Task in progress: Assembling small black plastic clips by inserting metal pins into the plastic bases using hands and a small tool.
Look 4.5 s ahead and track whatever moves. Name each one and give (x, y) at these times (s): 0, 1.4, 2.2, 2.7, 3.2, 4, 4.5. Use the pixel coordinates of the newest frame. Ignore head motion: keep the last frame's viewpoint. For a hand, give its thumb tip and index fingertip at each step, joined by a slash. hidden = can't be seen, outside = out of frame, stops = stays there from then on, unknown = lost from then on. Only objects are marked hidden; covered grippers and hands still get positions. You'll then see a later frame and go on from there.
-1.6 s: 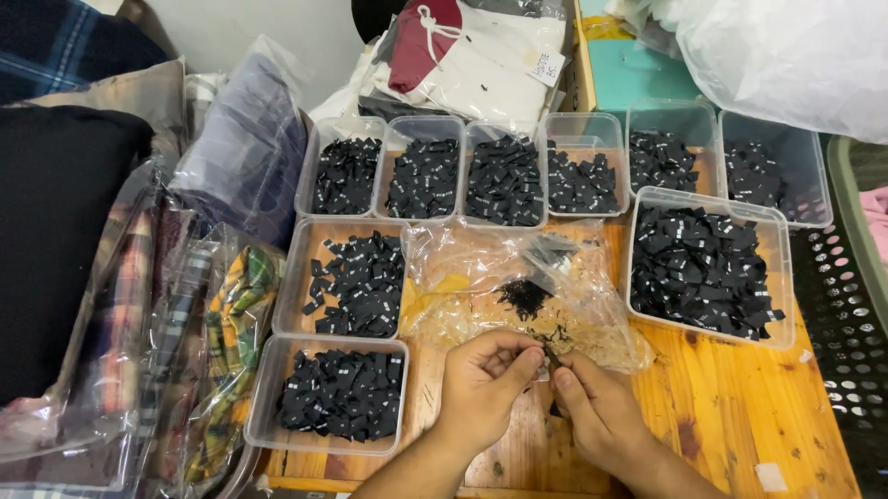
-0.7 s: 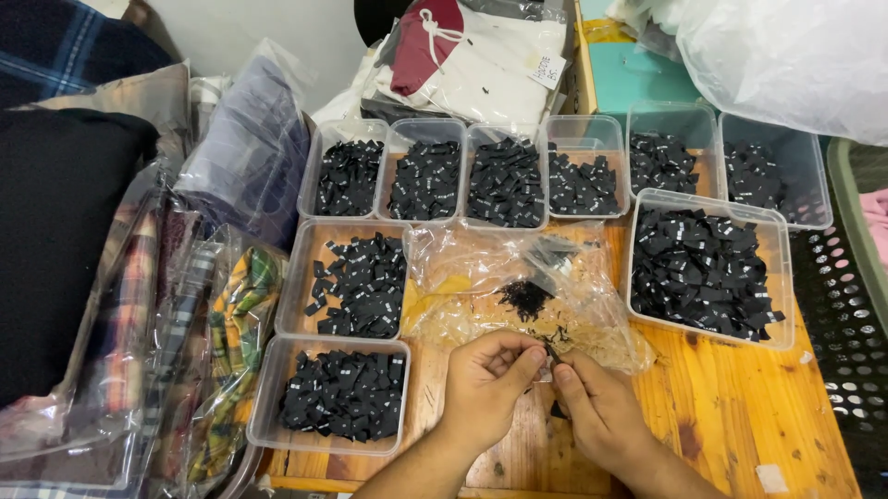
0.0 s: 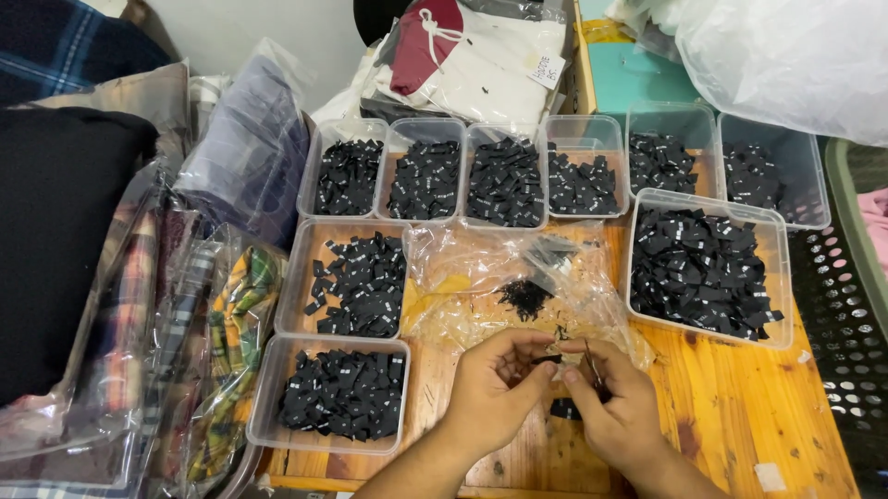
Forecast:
small black thread snips: (595, 371) (557, 359) (558, 361) (557, 361) (561, 358) (566, 357) (590, 373)
left hand: (552, 368)/(553, 340) (543, 357)/(544, 349) (543, 357)/(543, 351) (547, 362)/(544, 354) (546, 362)/(543, 352) (542, 360)/(542, 355) (548, 366)/(547, 362)
right hand: (571, 370)/(566, 348) (562, 373)/(551, 383) (565, 371)/(555, 387) (564, 372)/(559, 391) (568, 371)/(562, 395) (573, 368)/(568, 390) (569, 378)/(561, 360)

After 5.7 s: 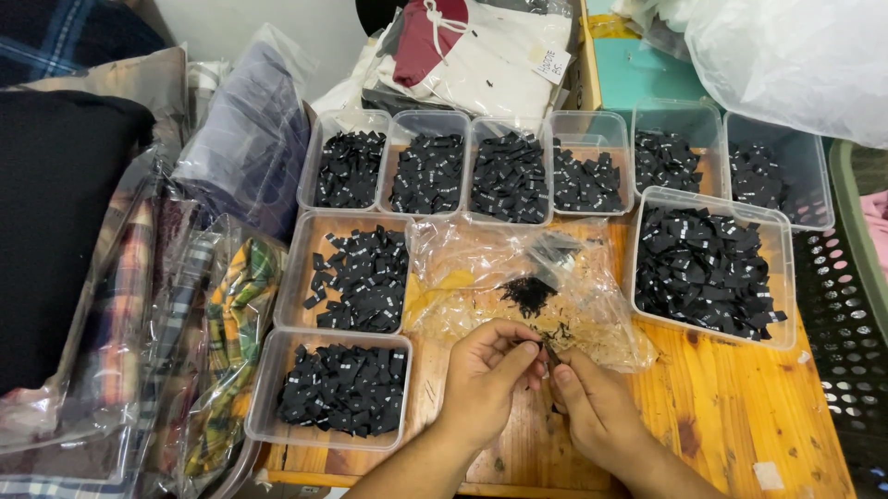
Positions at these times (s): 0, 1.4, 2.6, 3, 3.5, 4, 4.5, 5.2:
small black thread snips: (551, 356) (594, 367) (575, 355) (560, 352) (556, 355) stops
left hand: (534, 347)/(539, 340) (553, 366)/(552, 339) (542, 348)/(553, 335) (539, 349)/(544, 338) (540, 351)/(548, 350) stops
right hand: (561, 371)/(549, 384) (568, 367)/(565, 358) (584, 359)/(562, 379) (570, 369)/(559, 382) (565, 373)/(550, 370) (564, 373)/(552, 375) stops

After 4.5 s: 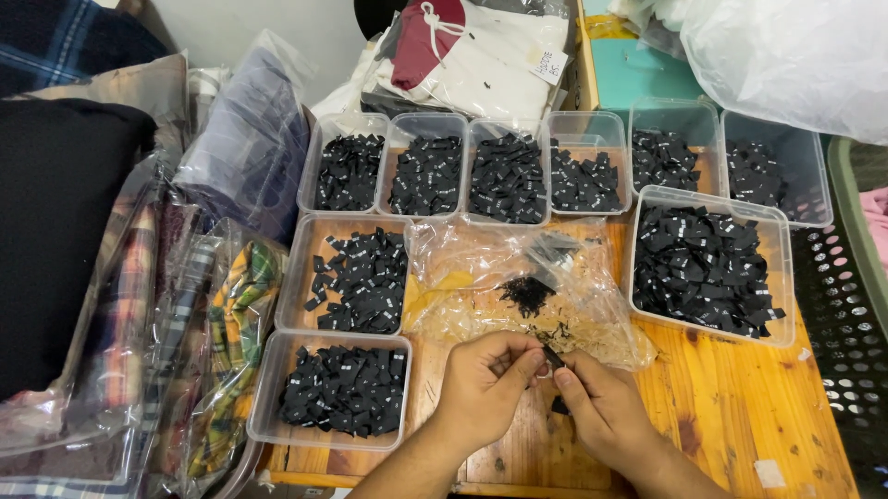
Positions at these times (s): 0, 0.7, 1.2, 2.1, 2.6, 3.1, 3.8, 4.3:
small black thread snips: (554, 358) (553, 359) (553, 360) (551, 355) (574, 345) (554, 349) (551, 354) (551, 356)
right hand: (561, 374)/(551, 380) (562, 374)/(554, 381) (562, 375)/(553, 378) (560, 370)/(555, 383) (580, 358)/(568, 378) (565, 367)/(555, 375) (561, 371)/(554, 378) (561, 373)/(549, 377)

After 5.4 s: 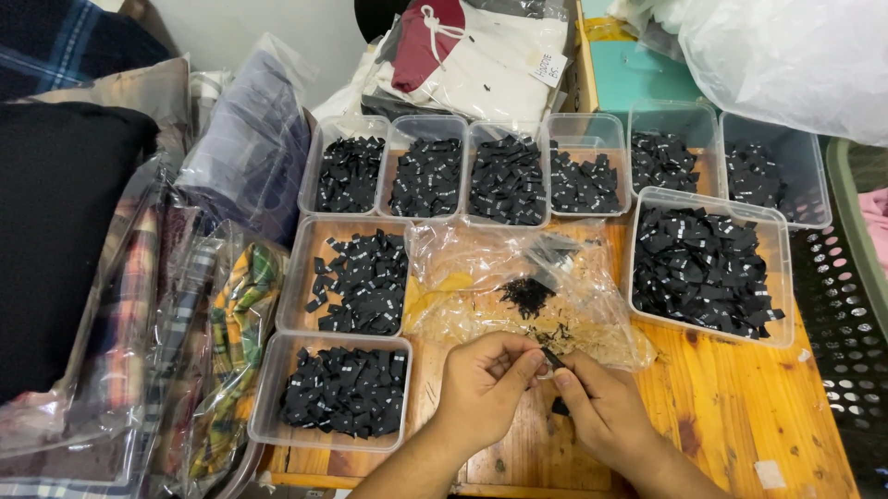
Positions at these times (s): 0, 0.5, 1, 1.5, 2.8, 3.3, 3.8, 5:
small black thread snips: (554, 359) (553, 361) (554, 360) (563, 347) (573, 358) (576, 357) (580, 354) (583, 378)
small black tag: (542, 348) (542, 349) (544, 350) (539, 341) (528, 331) (526, 331) (526, 324) hidden
left hand: (539, 356)/(543, 355) (541, 358)/(545, 357) (542, 358)/(545, 358) (532, 346)/(541, 339) (504, 333)/(528, 319) (502, 331)/(528, 318) (526, 335)/(529, 320) (330, 195)/(338, 197)
right hand: (561, 374)/(548, 378) (561, 376)/(553, 383) (562, 373)/(552, 382) (572, 362)/(563, 382) (561, 364)/(558, 324) (563, 362)/(564, 322) (578, 368)/(577, 328) (572, 392)/(573, 325)

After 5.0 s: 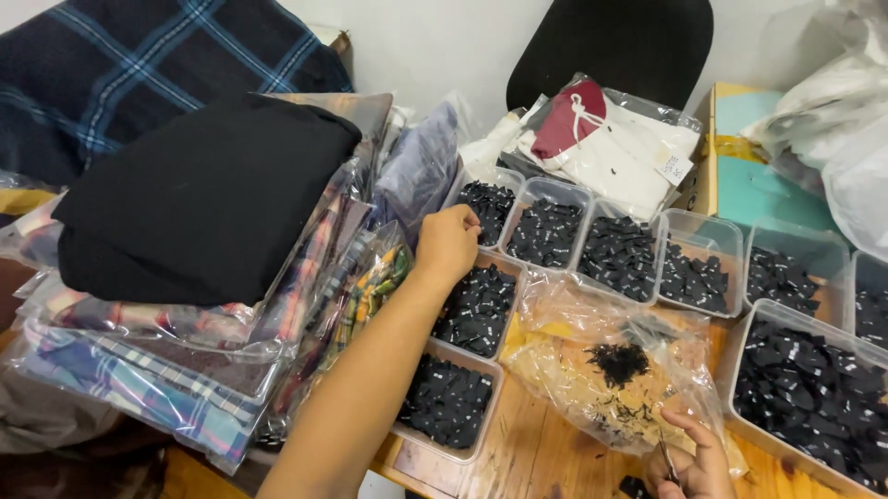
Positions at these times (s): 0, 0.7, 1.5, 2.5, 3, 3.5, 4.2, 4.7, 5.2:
small black thread snips: (670, 466) (669, 467) (695, 472) (762, 482) (741, 478) (705, 466) (701, 436) (673, 434) (658, 436)
small black tag: (631, 485) (631, 485) (631, 485) (642, 482) (648, 480) (647, 420) (645, 419) (640, 408) (627, 403)
left hand: (472, 227)/(477, 230) (471, 259)/(507, 241) (516, 278)/(530, 272) outside (651, 484)/(662, 466) (652, 432)/(659, 404) (651, 425)/(658, 399) (642, 411)/(645, 398) (629, 408)/(631, 399)
right hand: (658, 475)/(667, 410) (655, 472)/(662, 416) (672, 451)/(663, 437) (741, 468)/(707, 447) (713, 461)/(693, 447) (668, 455)/(663, 443) (661, 427)/(658, 427) (680, 447)/(658, 431) (657, 448)/(660, 426)

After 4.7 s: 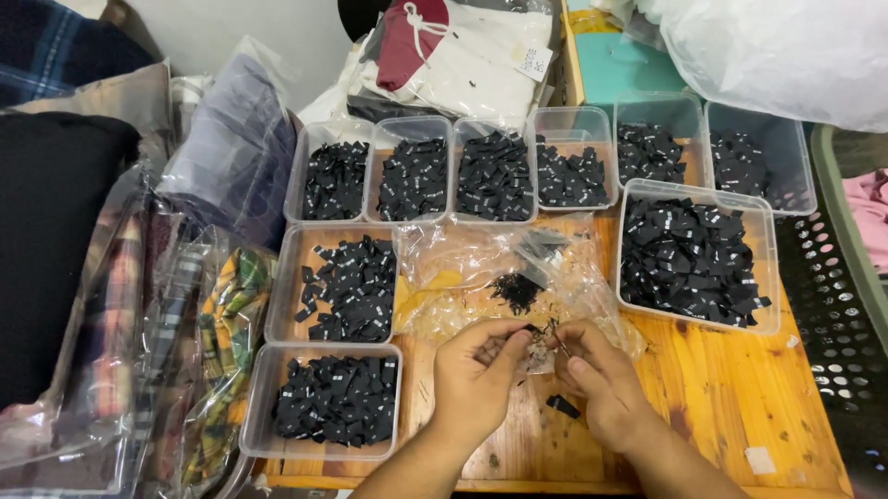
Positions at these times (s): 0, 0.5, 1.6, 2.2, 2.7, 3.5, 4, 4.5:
small black tag: (533, 330) (520, 329) (519, 336) (521, 342) (524, 345) stops
left hand: (526, 339)/(527, 324) (515, 339)/(516, 329) (517, 346)/(518, 340) (522, 350)/(519, 343) (524, 354)/(522, 346) stops
right hand: (570, 358)/(551, 347) (555, 363)/(555, 341) (553, 366)/(553, 344) (554, 367)/(556, 355) (553, 370)/(554, 357) (555, 373)/(557, 357) (554, 373)/(558, 357) (559, 368)/(561, 356)

